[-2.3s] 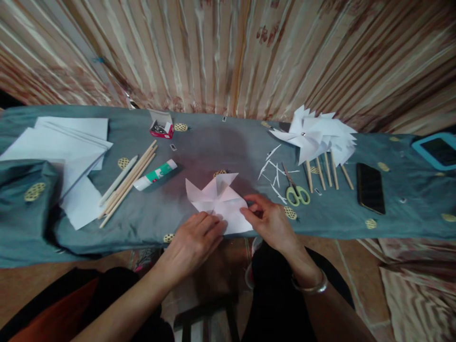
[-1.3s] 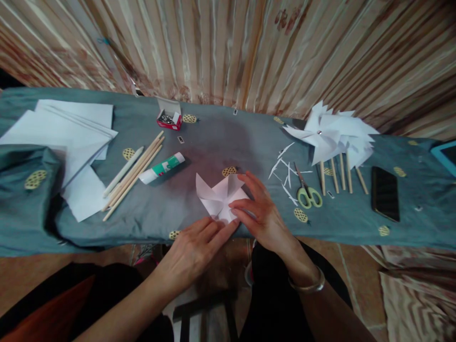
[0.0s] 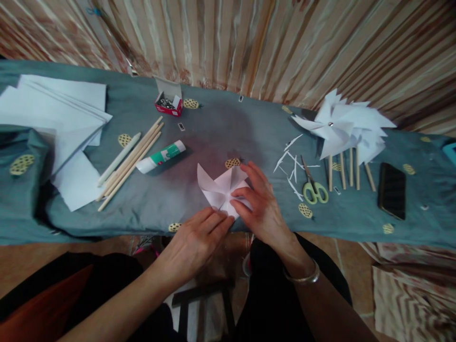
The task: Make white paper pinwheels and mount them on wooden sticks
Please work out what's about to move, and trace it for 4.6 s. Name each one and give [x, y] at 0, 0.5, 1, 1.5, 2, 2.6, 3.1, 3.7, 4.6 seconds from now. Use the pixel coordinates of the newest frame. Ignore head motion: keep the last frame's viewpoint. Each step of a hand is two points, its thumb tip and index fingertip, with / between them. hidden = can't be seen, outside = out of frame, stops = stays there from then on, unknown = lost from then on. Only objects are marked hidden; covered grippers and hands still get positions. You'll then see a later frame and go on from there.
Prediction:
left hand: [228, 233]/[236, 220] [228, 233]/[237, 223] [228, 233]/[236, 223] [226, 230]/[234, 222] [226, 225]/[235, 212] [228, 226]/[236, 214] [226, 224]/[236, 213] [226, 224]/[236, 213] [195, 202]/[189, 184]
right hand: [236, 199]/[231, 199] [235, 199]/[231, 201] [234, 199]/[227, 202] [240, 204]/[225, 200] [244, 205]/[226, 198] [233, 201]/[224, 197] [249, 203]/[231, 196] [246, 206]/[227, 196] [242, 205]/[223, 197]

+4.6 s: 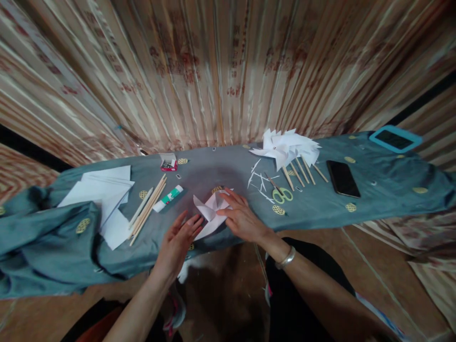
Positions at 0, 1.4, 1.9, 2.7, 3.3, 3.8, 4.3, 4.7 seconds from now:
white paper pinwheel without a stick: [212, 211] [201, 216] [199, 213] [203, 214] [187, 207] [73, 199] [81, 200] [93, 201]
left hand: [194, 219]/[190, 212] [206, 221]/[205, 211] [201, 218]/[200, 209] [207, 218]/[204, 209] [190, 210]/[186, 202] [88, 205]/[79, 194] [94, 206]/[85, 194] [102, 207]/[92, 194]
right hand: [229, 217]/[215, 215] [218, 228]/[205, 218] [214, 225]/[217, 227] [218, 222]/[220, 228] [221, 220]/[219, 221] [182, 181]/[177, 182] unknown

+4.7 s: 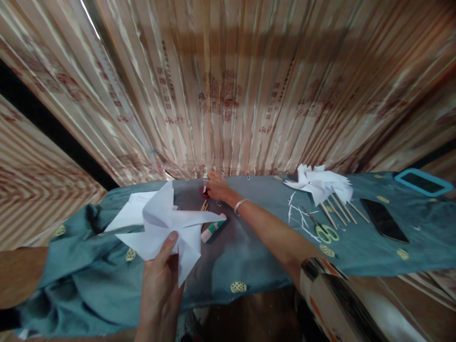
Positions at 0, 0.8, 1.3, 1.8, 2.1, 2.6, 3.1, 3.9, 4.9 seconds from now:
white paper pinwheel without a stick: [168, 227] [183, 223] [189, 221] [224, 221] [233, 219] [238, 219] [247, 222] [267, 231] [267, 233]
small metal thumbtack: hidden hidden hidden hidden hidden hidden [284, 227] [276, 237] [276, 239]
left hand: [177, 234]/[166, 219] [191, 227]/[180, 215] [196, 228]/[188, 215] [230, 227]/[223, 219] [240, 223]/[229, 215] [245, 221]/[234, 214] [253, 223]/[244, 216] [276, 237]/[268, 231] [277, 240]/[268, 233]
right hand: [209, 188]/[209, 194] [207, 191]/[205, 192] [226, 190]/[225, 194] [265, 230]/[258, 230] [266, 227]/[260, 230] [264, 231]/[264, 232] [283, 229]/[283, 232] [281, 240]/[279, 243] [280, 241]/[279, 243]

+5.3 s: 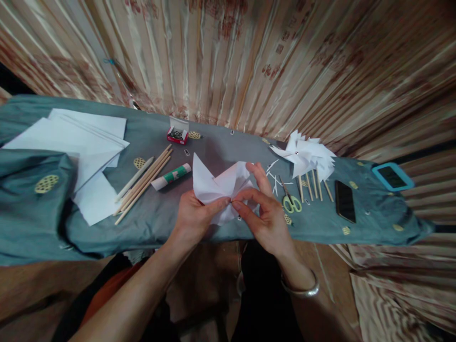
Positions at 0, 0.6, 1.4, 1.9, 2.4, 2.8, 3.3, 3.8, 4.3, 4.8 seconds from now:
white paper pinwheel without a stick: [223, 192] [224, 193] [225, 192] [226, 191] [225, 191] [226, 192] [226, 192] [226, 192] [225, 193] [212, 183]
left hand: [233, 200]/[225, 191] [234, 200]/[226, 192] [235, 201]/[226, 191] [236, 200]/[226, 192] [232, 194]/[223, 185] [234, 197]/[226, 190] [234, 198]/[226, 190] [235, 199]/[226, 192] [235, 201]/[226, 194] [217, 189]/[205, 181]
right hand: [235, 203]/[233, 204] [236, 203]/[234, 204] [235, 202]/[234, 204] [235, 200]/[233, 202] [249, 193]/[259, 178] [238, 203]/[237, 197] [235, 204]/[237, 202] [236, 201]/[232, 199] [238, 201]/[233, 201] [249, 196]/[245, 196]

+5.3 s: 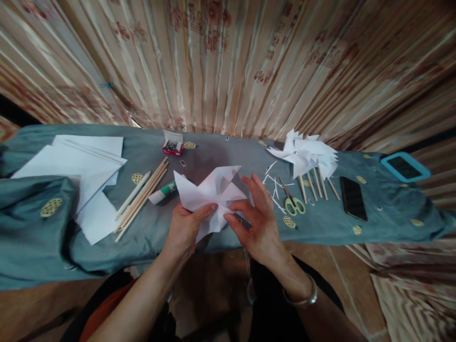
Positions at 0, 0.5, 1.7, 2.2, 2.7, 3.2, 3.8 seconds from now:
white paper pinwheel without a stick: [214, 199] [215, 201] [217, 201] [201, 190] [199, 188] [203, 192] [213, 197]
left hand: [222, 205]/[214, 197] [221, 205]/[215, 197] [223, 205]/[218, 196] [207, 194]/[198, 186] [202, 195]/[193, 185] [206, 197]/[198, 189] [215, 200]/[207, 193]
right hand: [229, 214]/[229, 212] [231, 213]/[231, 214] [232, 211]/[232, 215] [263, 194]/[260, 192] [244, 203]/[238, 203] [238, 214]/[234, 216] [256, 203]/[255, 205]

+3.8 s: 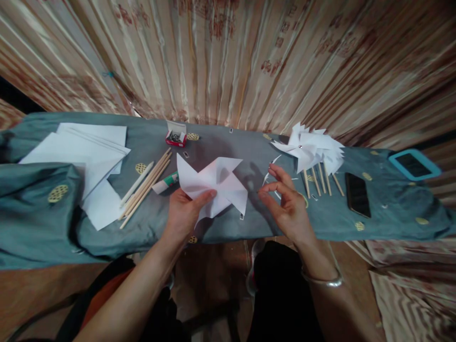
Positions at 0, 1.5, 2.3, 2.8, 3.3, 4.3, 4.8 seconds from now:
white paper pinwheel without a stick: [215, 187] [224, 196] [225, 197] [225, 196] [224, 196] [227, 194] [230, 199]
small metal thumbtack: [259, 192] [232, 202] [232, 204] [232, 204] [232, 203] [230, 197] [232, 204]
left hand: [218, 190]/[209, 183] [232, 201]/[226, 197] [233, 204]/[226, 196] [233, 203]/[226, 196] [233, 202]/[225, 195] [232, 199]/[226, 188] [235, 204]/[227, 196]
right hand: [258, 195]/[257, 197] [235, 204]/[235, 207] [235, 205]/[236, 208] [234, 206]/[234, 209] [234, 205]/[234, 207] [241, 196]/[246, 181] [234, 205]/[233, 199]

